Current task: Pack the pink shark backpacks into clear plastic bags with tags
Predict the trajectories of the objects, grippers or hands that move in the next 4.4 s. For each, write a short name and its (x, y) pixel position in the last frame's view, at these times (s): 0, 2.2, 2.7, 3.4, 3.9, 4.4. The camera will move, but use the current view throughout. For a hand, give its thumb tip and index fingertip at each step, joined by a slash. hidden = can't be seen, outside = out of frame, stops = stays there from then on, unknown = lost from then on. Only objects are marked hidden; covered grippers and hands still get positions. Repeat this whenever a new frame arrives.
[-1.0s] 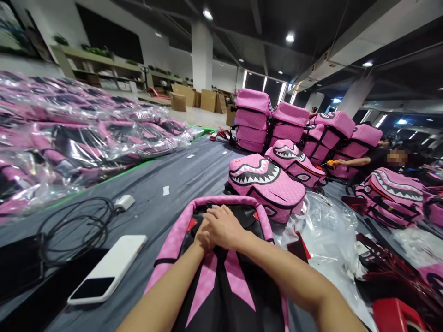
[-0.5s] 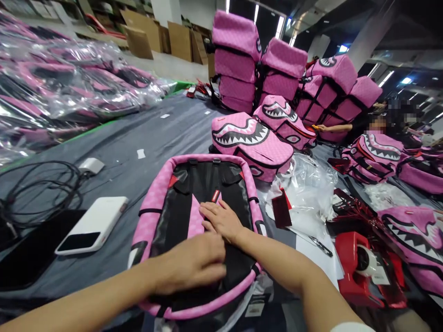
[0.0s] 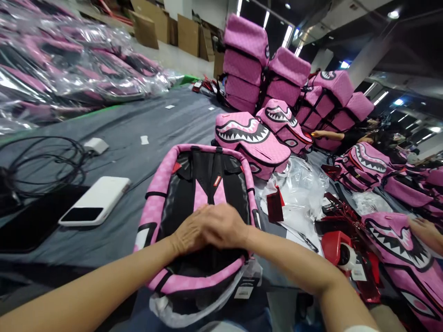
pink shark backpack: (201, 217) hidden hidden (202, 238) stops
pink shark backpack: (251, 143) (265, 133) (260, 131) stops
clear plastic bag: (299, 192) (299, 192) (314, 195) hidden (310, 236) (326, 240)
right hand: (198, 230)/(194, 225) (272, 164)/(273, 164) unknown

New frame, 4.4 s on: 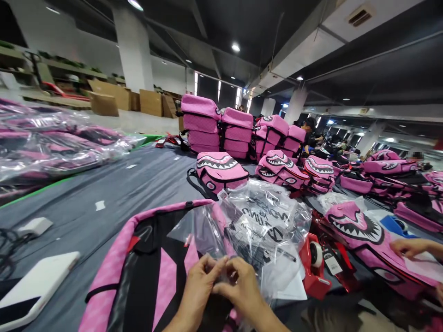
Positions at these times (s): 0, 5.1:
clear plastic bag: (249, 231) (158, 264)
left hand: (225, 259)/(213, 274) outside/(180, 331)
right hand: (215, 286)/(222, 275) (236, 282)/(241, 282)

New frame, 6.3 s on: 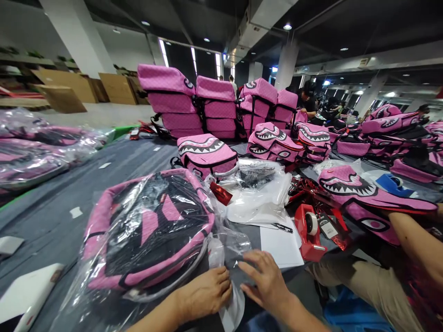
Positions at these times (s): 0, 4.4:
clear plastic bag: (152, 244) (161, 243)
left hand: (231, 293)/(232, 292) outside/(90, 309)
right hand: (239, 283)/(234, 271) (247, 224)/(246, 225)

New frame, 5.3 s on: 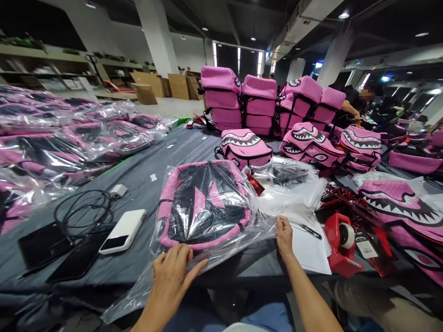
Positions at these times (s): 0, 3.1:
clear plastic bag: (204, 217) (212, 210)
left hand: (204, 259)/(192, 261) (205, 236)/(197, 246)
right hand: (277, 218)/(275, 220) (279, 257)/(280, 266)

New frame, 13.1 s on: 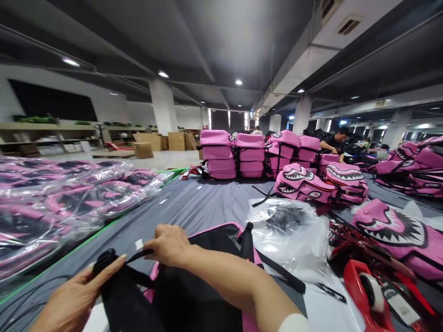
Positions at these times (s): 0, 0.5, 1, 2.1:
pink shark backpack: (197, 290) (199, 305) (211, 296) (208, 295)
left hand: (126, 257)/(120, 259) (153, 242)/(156, 247) (198, 236)/(193, 238) (241, 244)/(242, 228)
right hand: (140, 261)/(141, 252) (167, 281)/(172, 275) outside (254, 248)/(261, 250)

